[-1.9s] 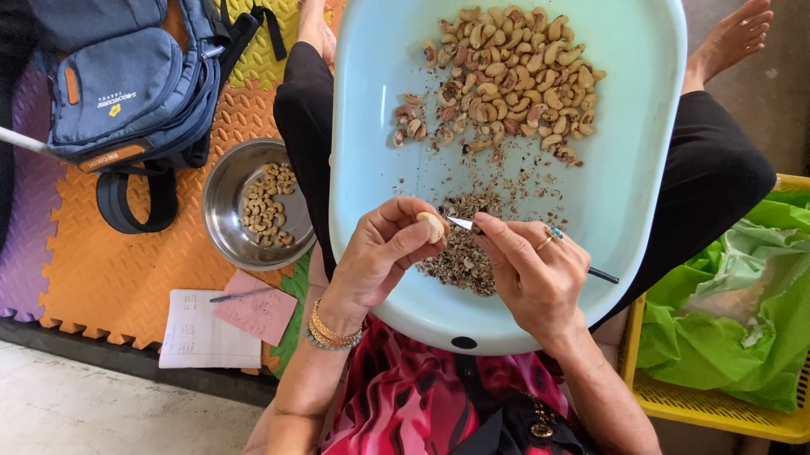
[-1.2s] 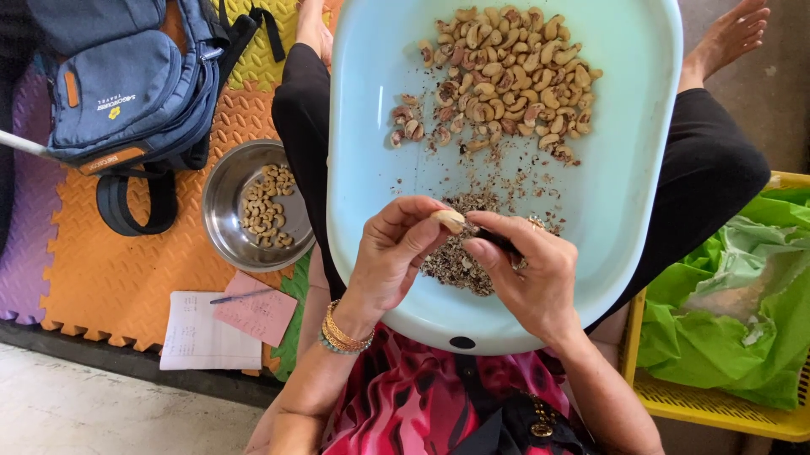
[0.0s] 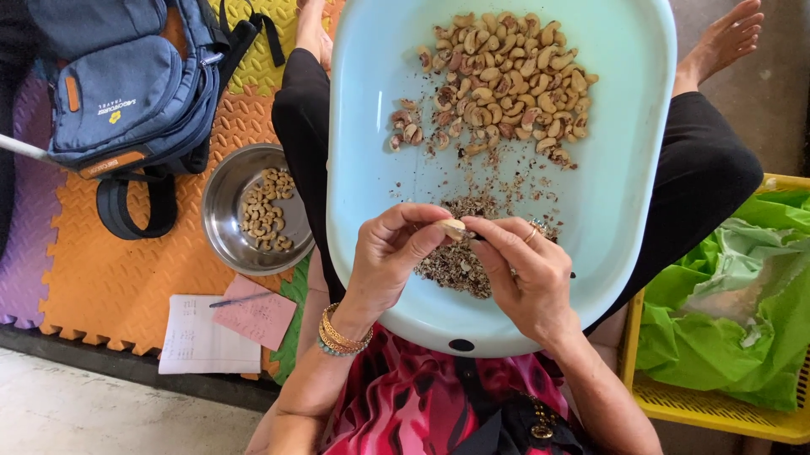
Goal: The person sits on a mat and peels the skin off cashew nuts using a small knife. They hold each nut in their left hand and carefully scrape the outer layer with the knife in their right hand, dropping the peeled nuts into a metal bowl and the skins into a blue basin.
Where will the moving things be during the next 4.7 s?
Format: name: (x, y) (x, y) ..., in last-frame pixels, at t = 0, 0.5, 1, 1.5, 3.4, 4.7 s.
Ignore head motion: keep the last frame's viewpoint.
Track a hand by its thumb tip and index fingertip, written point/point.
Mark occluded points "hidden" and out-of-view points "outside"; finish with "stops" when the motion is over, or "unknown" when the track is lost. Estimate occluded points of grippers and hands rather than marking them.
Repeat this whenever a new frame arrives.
small black-handled knife: (476, 236) (467, 236) (467, 236) (496, 219) (602, 208) (533, 194)
left hand: (440, 232)/(443, 216) (432, 231)/(431, 219) (437, 236)/(433, 225) (420, 223)/(433, 218) (510, 101)/(511, 110) (485, 204)/(505, 167)
right hand: (482, 237)/(467, 223) (479, 236)/(467, 222) (477, 236)/(465, 220) (503, 223)/(493, 209) (601, 220)/(592, 200) (536, 214)/(524, 190)

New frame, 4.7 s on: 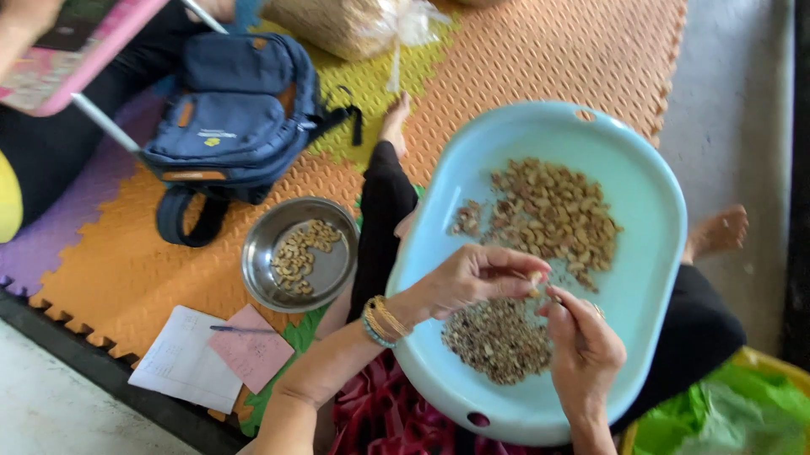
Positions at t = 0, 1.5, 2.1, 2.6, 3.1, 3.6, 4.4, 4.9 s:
small black-handled knife: (556, 298) (526, 317) (528, 321) (528, 319) (534, 324) (529, 321) (532, 318) (550, 334)
cashew nut with brown skin: (537, 281) (521, 300) (516, 307) (512, 306) (513, 308) (512, 307) (507, 311) (504, 302)
left hand: (523, 292)/(542, 269) (510, 316)/(532, 289) (509, 322)/(526, 293) (508, 322)/(519, 292) (508, 323)/(523, 293) (505, 323)/(518, 292) (502, 327)/(512, 299) (503, 319)/(509, 292)
right hand: (555, 316)/(549, 294) (531, 332)/(528, 310) (530, 328)/(529, 310) (536, 322)/(533, 309) (541, 326)/(533, 311) (535, 325)/(531, 312) (543, 320)/(537, 305) (532, 327)/(535, 313)

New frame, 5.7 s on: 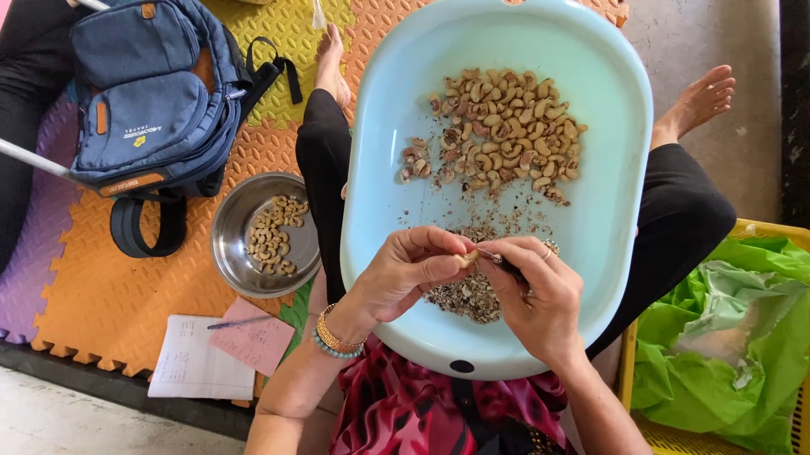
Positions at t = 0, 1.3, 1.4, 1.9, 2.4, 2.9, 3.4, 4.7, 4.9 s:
small black-handled knife: (502, 262) (483, 273) (484, 272) (483, 275) (478, 276) (476, 269) (488, 266) (490, 260) (482, 266)
left hand: (457, 260)/(460, 248) (461, 275)/(470, 241) (460, 273)/(469, 242) (460, 276)/(469, 243) (461, 282)/(465, 250) (460, 283)/(461, 249) (460, 280)/(463, 243) (455, 276)/(458, 239) (453, 274)/(456, 238)
right hand: (486, 255)/(481, 247) (492, 275)/(479, 259) (492, 274)/(480, 260) (491, 275)/(479, 262) (485, 278)/(476, 262) (490, 270)/(476, 252) (498, 267)/(486, 253) (498, 261)/(489, 246) (489, 269)/(483, 254)

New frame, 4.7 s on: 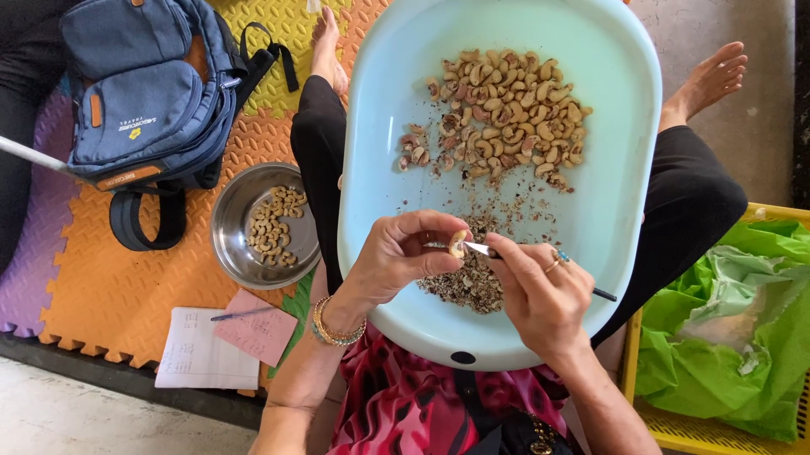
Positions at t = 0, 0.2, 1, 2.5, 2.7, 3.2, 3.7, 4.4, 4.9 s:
small black-handled knife: (490, 252) (482, 258) (475, 257) (475, 254) (473, 253) (473, 251) (481, 244) (472, 250) (470, 246)
left hand: (455, 269)/(457, 230) (452, 266)/(455, 229) (452, 267)/(455, 231) (450, 263)/(451, 228) (449, 263)/(450, 228) (450, 260)/(449, 224) (446, 256)/(448, 221) (447, 258)/(448, 224) (442, 252)/(449, 221)
right hand: (498, 252)/(489, 237) (490, 260)/(483, 246) (487, 258)/(476, 244) (488, 254)/(478, 243) (490, 254)/(477, 242) (488, 253)/(476, 239) (492, 248)/(479, 233) (483, 249)/(475, 239) (484, 246)/(472, 232)

